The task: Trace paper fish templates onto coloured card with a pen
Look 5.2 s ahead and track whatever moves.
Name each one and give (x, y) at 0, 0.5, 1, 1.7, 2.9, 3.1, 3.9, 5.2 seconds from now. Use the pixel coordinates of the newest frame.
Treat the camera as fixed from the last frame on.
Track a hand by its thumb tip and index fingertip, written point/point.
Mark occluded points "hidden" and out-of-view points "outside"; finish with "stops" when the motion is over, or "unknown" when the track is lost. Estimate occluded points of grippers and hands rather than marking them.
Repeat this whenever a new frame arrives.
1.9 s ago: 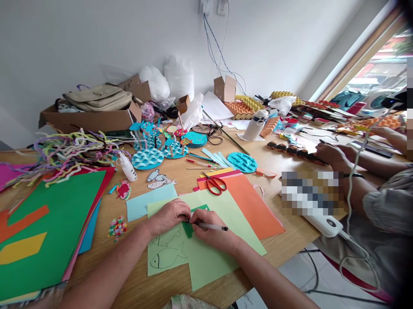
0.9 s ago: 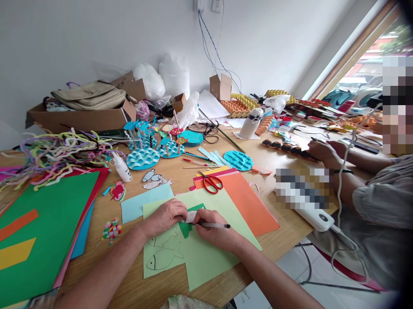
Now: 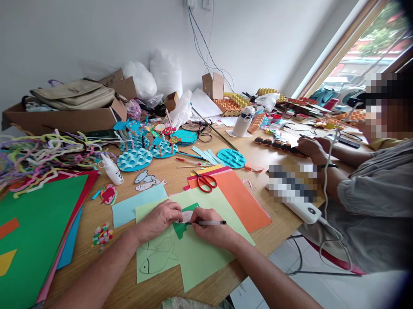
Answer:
pen with translucent barrel and black end: (207, 223) (207, 224) (206, 224) (209, 223) (211, 220) (215, 217) (212, 220) (213, 210)
right hand: (198, 225)/(193, 226) (197, 226)/(193, 226) (196, 226)/(192, 227) (199, 225)/(195, 226) (201, 223)/(198, 224) (202, 221)/(199, 222) (201, 224)/(197, 225) (204, 216)/(201, 216)

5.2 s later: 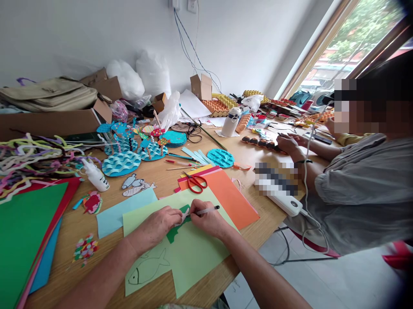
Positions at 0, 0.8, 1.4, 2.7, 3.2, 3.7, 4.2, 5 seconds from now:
pen with translucent barrel and black end: (204, 211) (206, 213) (205, 215) (214, 214) (209, 213) (207, 213) (209, 215) (214, 216)
right hand: (196, 217)/(192, 218) (196, 218)/(194, 218) (196, 218)/(194, 218) (204, 217)/(202, 218) (198, 215)/(196, 215) (199, 216)/(195, 217) (199, 216)/(197, 217) (201, 216)/(199, 217)

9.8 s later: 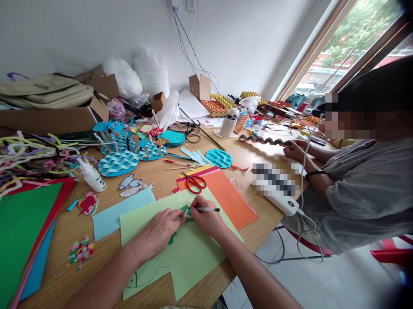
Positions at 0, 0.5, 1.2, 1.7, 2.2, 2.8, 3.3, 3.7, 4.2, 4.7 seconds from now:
pen with translucent barrel and black end: (203, 209) (201, 212) (201, 213) (199, 212) (194, 212) (202, 211) (198, 211) (192, 211) stops
right hand: (195, 210)/(194, 210) (193, 215)/(190, 215) (192, 215)/(190, 215) (190, 216)/(189, 216) (186, 216)/(183, 216) (193, 215)/(190, 215) (189, 215)/(187, 215) (184, 216)/(181, 216) (183, 216)/(180, 216) (181, 217)/(178, 217)

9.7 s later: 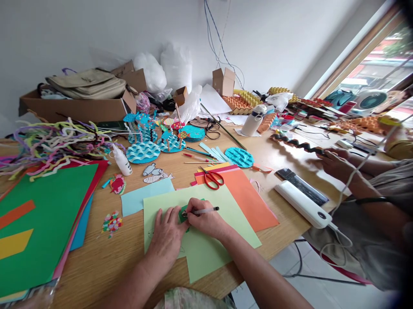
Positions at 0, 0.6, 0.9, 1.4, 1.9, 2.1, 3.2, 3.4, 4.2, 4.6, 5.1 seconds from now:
pen with translucent barrel and black end: (203, 211) (202, 212) (203, 211) (203, 211) (203, 210) (213, 211) (211, 222) (208, 221) (208, 223) (211, 222) (220, 219)
left hand: (179, 224)/(189, 222) (178, 224)/(189, 222) (180, 224)/(190, 222) (179, 225)/(189, 221) (179, 226)/(191, 220) (177, 224)/(193, 215) (187, 212)/(192, 219) stops
right hand: (193, 217)/(188, 216) (191, 216)/(188, 216) (192, 217)/(189, 217) (192, 217)/(188, 217) (195, 216)/(192, 216) (200, 207)/(199, 208) (196, 222)/(194, 223) (195, 222)/(192, 222) (195, 221)/(192, 222) (199, 220)/(197, 223) (206, 218)/(204, 219)

